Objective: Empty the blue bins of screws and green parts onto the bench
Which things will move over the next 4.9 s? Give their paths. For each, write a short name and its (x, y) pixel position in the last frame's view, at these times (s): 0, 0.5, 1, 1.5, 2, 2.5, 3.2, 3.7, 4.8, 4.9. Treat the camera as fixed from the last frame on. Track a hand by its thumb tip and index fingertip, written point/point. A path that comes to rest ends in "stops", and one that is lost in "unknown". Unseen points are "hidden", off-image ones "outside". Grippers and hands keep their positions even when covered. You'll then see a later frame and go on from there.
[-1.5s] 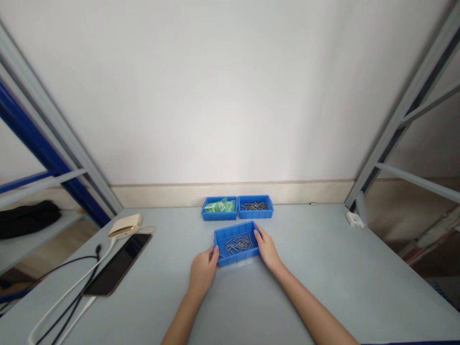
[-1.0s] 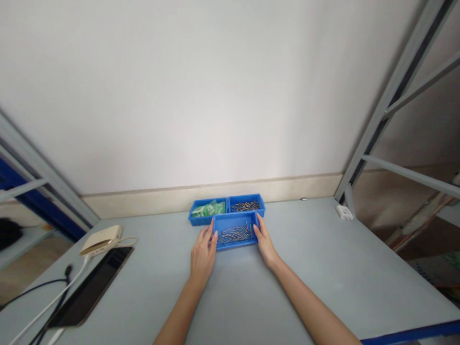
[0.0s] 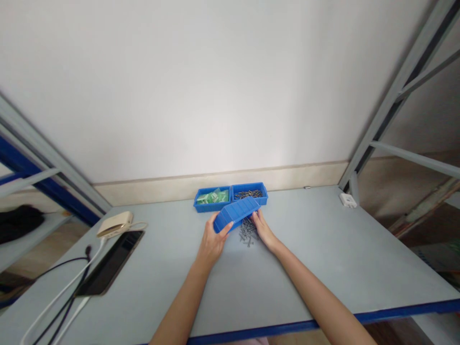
blue plastic bin: (236, 215) (240, 216) (272, 203) (291, 193) stops
blue plastic bin: (249, 194) (249, 194) (249, 194) (249, 194) (248, 195) (255, 205) (232, 214) (234, 214) (220, 207) (228, 205)
bunch of silver screws: (247, 232) (248, 244) (248, 244) (248, 244) (248, 244) (248, 244) (248, 244) (248, 244) hidden hidden
bunch of dark screws: (249, 194) (249, 194) (249, 194) (249, 194) (247, 194) (253, 206) (228, 220) (243, 230) (242, 250) (242, 250)
left hand: (224, 233)/(231, 222) (224, 233)/(230, 230) (231, 232)/(226, 211) (227, 228)/(232, 222) (218, 225)/(220, 210) (230, 229)/(231, 224) (218, 224)/(207, 207) (222, 231)/(216, 213) (203, 220)/(201, 212) (208, 220)/(208, 211)
right hand: (254, 212)/(250, 203) (253, 212)/(251, 203) (294, 197)/(296, 196) (309, 187)/(311, 187) (266, 188)/(264, 187) (272, 203)/(270, 195) (251, 211)/(251, 210) (251, 212)/(250, 210) (233, 226)/(230, 218) (238, 217)/(237, 216)

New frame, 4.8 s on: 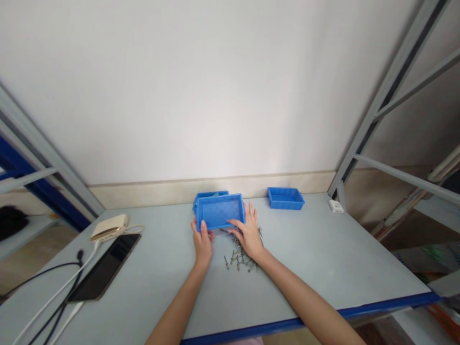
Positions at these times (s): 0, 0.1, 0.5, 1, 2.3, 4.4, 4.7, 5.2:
blue plastic bin: (221, 211) (228, 209) (251, 192) (253, 199) (256, 201) stops
blue plastic bin: (207, 196) (207, 196) (207, 196) (207, 196) (200, 217) (217, 223) (215, 219) (210, 208)
green bags of parts: (208, 202) (208, 202) (208, 202) (208, 202) (206, 214) (233, 253) stops
left hand: (203, 223)/(201, 216) (208, 223)/(207, 215) (218, 225)/(221, 220) (211, 224)/(211, 217) unknown
right hand: (232, 230)/(229, 221) (237, 221)/(236, 219) (260, 196)/(258, 197) (263, 202)/(258, 201) (226, 223)/(230, 210) (237, 213)/(236, 209) (240, 212)/(243, 208) (238, 210)/(244, 209)

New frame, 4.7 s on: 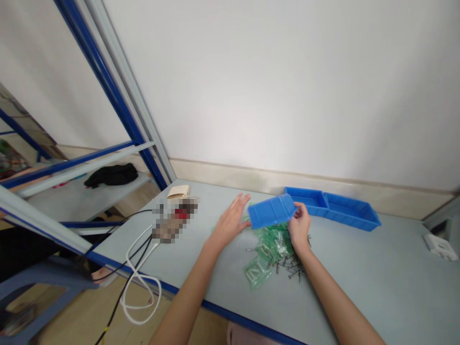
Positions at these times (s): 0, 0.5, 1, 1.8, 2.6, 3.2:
blue plastic bin: (272, 211) (271, 200) (270, 201) (265, 205) stops
left hand: (247, 220)/(247, 198) (197, 207)/(197, 199) (190, 214)/(191, 203) (189, 215)/(183, 201) (186, 239)/(173, 220) (195, 204)/(204, 211)
right hand: (288, 209)/(291, 206) (286, 206)/(292, 207) (284, 207)/(291, 208) (282, 208)/(288, 209) (281, 208)/(289, 210) (277, 208)/(286, 210)

